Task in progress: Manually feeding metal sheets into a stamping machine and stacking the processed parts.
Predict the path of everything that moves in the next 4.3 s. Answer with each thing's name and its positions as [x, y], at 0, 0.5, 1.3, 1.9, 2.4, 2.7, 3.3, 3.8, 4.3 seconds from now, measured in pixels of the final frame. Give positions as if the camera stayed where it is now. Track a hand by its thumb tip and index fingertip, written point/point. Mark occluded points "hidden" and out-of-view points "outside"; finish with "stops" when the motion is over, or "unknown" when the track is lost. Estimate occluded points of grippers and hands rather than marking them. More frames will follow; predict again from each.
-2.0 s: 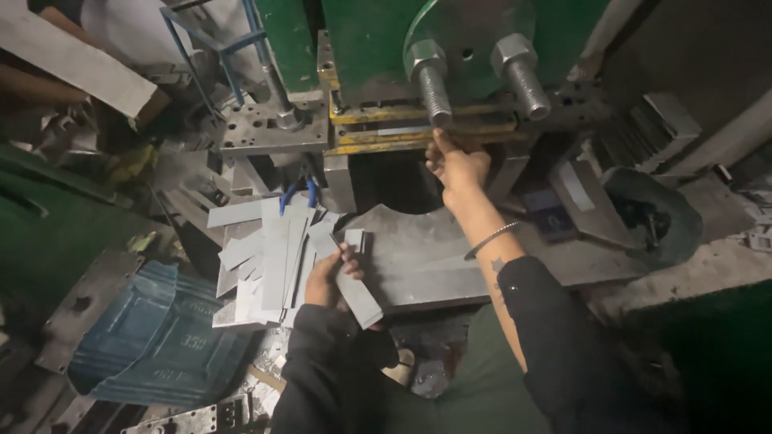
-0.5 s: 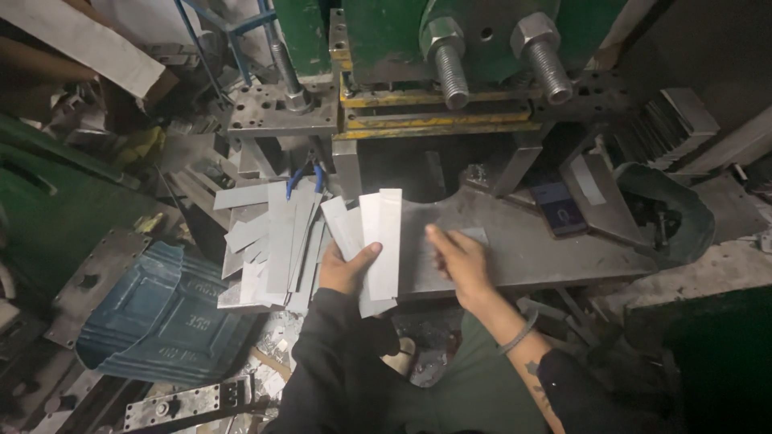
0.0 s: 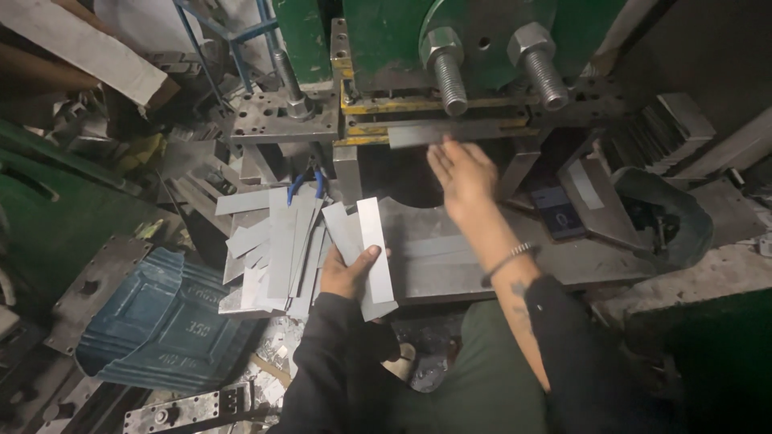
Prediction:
flat metal strip: [442, 133] [421, 123] [436, 161] [449, 194] [461, 244] hidden hidden hidden hidden
flat metal strip: hidden hidden hidden [377, 248] [394, 259] [438, 160] [418, 125] [424, 127] hidden
left hand: [383, 245]/[365, 241] [387, 248]/[366, 241] [383, 244]/[363, 241] [366, 249]/[356, 245] [385, 258]/[366, 247] [368, 248]/[357, 242] [366, 250]/[355, 240] [361, 253]/[356, 240] [367, 249]/[354, 241]
right hand: [448, 143]/[452, 144] [439, 128]/[439, 134] [440, 121]/[447, 133] [451, 199]/[454, 203] [401, 251]/[404, 251] [434, 170]/[439, 172] [438, 127]/[440, 139] [444, 128]/[448, 141] [452, 126]/[459, 132]

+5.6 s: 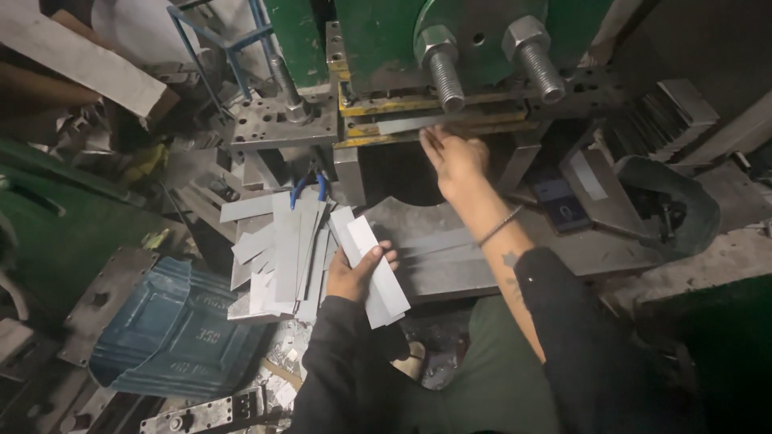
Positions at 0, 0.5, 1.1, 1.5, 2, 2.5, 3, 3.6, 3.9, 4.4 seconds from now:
flat metal strip: [425, 123] [425, 121] [424, 121] [434, 140] [451, 169] [463, 233] hidden hidden hidden hidden
flat metal strip: hidden hidden hidden hidden [386, 248] [398, 251] [421, 125] stops
right hand: [441, 130]/[447, 132] [446, 127]/[447, 131] [447, 125]/[454, 131] [455, 132]/[463, 132] [462, 176]/[460, 180] [406, 242]/[407, 242] [439, 132]/[444, 129] [443, 127]/[439, 128] [447, 123]/[450, 131] [445, 122]/[452, 136]

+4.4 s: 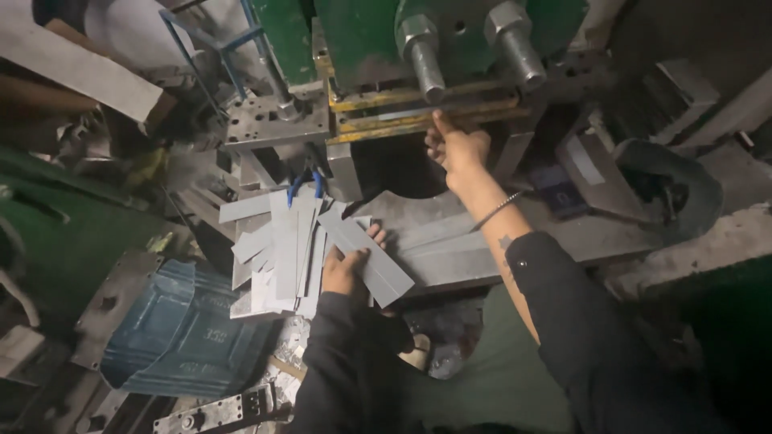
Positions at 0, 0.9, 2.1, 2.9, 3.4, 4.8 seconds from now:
flat metal strip: [415, 113] [416, 112] [415, 111] [445, 222] [452, 224] hidden
flat metal strip: hidden hidden [380, 250] [378, 252] [386, 252] [417, 112]
left hand: [365, 250]/[356, 232] [374, 243]/[356, 237] [379, 237]/[357, 234] [375, 240]/[356, 237] [388, 240]/[369, 241] [355, 254]/[356, 226]
right hand: [438, 113]/[447, 127] [440, 113]/[446, 127] [439, 109]/[443, 120] [448, 222]/[449, 226] [390, 249]/[393, 244] [441, 115]/[449, 120]

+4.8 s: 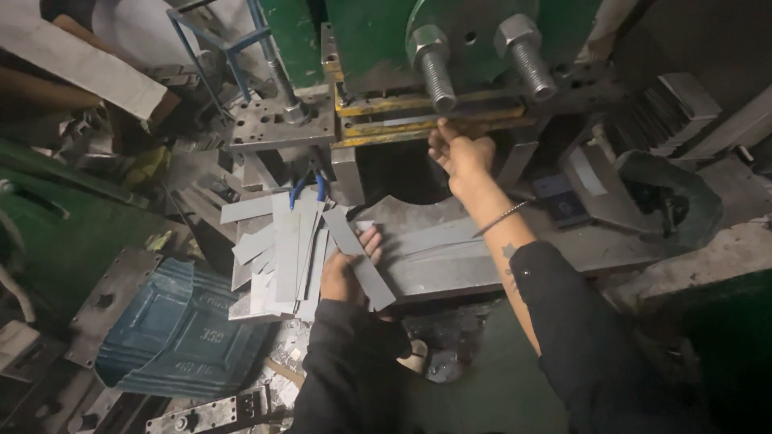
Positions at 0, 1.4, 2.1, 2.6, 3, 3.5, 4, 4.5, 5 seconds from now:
flat metal strip: [420, 119] [454, 228] hidden hidden hidden hidden hidden hidden hidden
flat metal strip: hidden [394, 251] [415, 120] [413, 123] [421, 119] [431, 131] [441, 145] [450, 231] hidden
flat metal strip: hidden hidden hidden hidden hidden hidden hidden [387, 254] [433, 124]
left hand: [356, 259]/[357, 231] [391, 247]/[369, 235] [369, 247]/[359, 243] [371, 247]/[359, 242] [371, 246]/[362, 241] [367, 253]/[360, 237] [366, 244]/[354, 234] [382, 250]/[362, 235] [369, 246]/[359, 238]
right hand: [443, 123]/[451, 128] [402, 248]/[404, 248] [432, 127]/[431, 126] [432, 123]/[435, 128] [442, 121]/[446, 125] [446, 126]/[453, 126] [448, 160]/[453, 161] [414, 245]/[417, 250] [436, 136]/[441, 135]

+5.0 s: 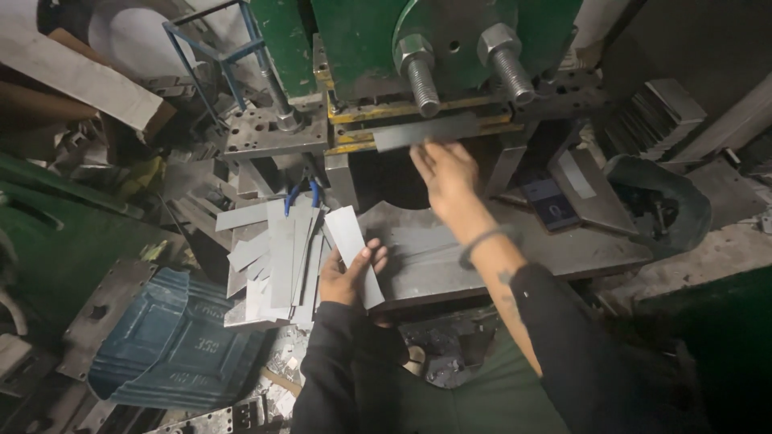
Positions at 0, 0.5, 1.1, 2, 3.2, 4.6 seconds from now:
flat metal strip: [426, 131] [410, 127] [411, 129] [443, 210] [427, 236] hidden
flat metal strip: hidden hidden hidden [372, 245] [414, 129] [409, 126]
left hand: [365, 251]/[355, 244] [365, 251]/[356, 242] [355, 257]/[355, 241] [366, 252]/[352, 242] [351, 244]/[358, 246] [342, 245]/[349, 237]
right hand: [429, 143]/[434, 142] [429, 126]/[430, 134] [430, 127]/[436, 136] [444, 211]/[445, 218] [430, 133]/[430, 136] [439, 133]/[449, 134]

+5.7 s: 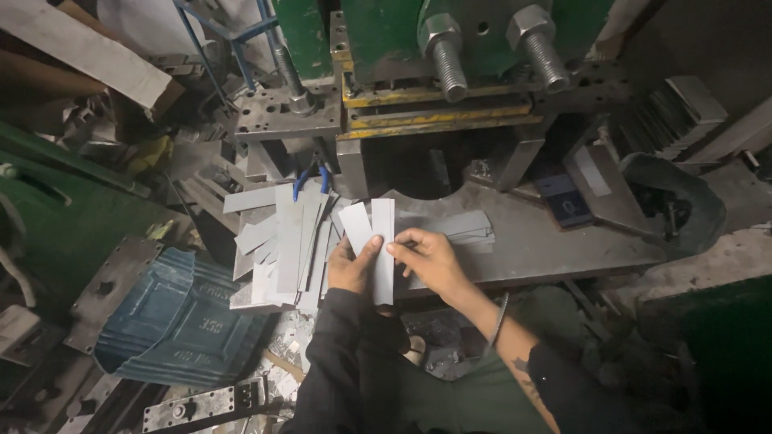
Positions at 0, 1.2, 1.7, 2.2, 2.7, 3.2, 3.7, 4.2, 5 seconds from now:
bunch of metal strips: [363, 241] [368, 247] [368, 246] [363, 245] [367, 242] [362, 243] [372, 255] [370, 256] [366, 251]
flat metal strip: [384, 250] [426, 113] [430, 118] [434, 122] [443, 225] stops
flat metal strip: hidden hidden hidden hidden [380, 246] [383, 250] [430, 116] [424, 115] hidden
left hand: [380, 239]/[367, 235] [365, 237]/[358, 231] [366, 237]/[359, 231] [363, 237]/[356, 230] [378, 234]/[368, 231] [380, 235]/[374, 237] [370, 233]/[370, 232] [364, 234]/[365, 230] [365, 245]/[357, 230]
right hand: [390, 250]/[392, 246] [449, 118]/[453, 122] [456, 120]/[465, 122] [457, 138]/[458, 137] [425, 235]/[427, 243] [390, 250]/[393, 241] [439, 122]/[442, 120] [447, 118]/[450, 121] [452, 124]/[459, 123]

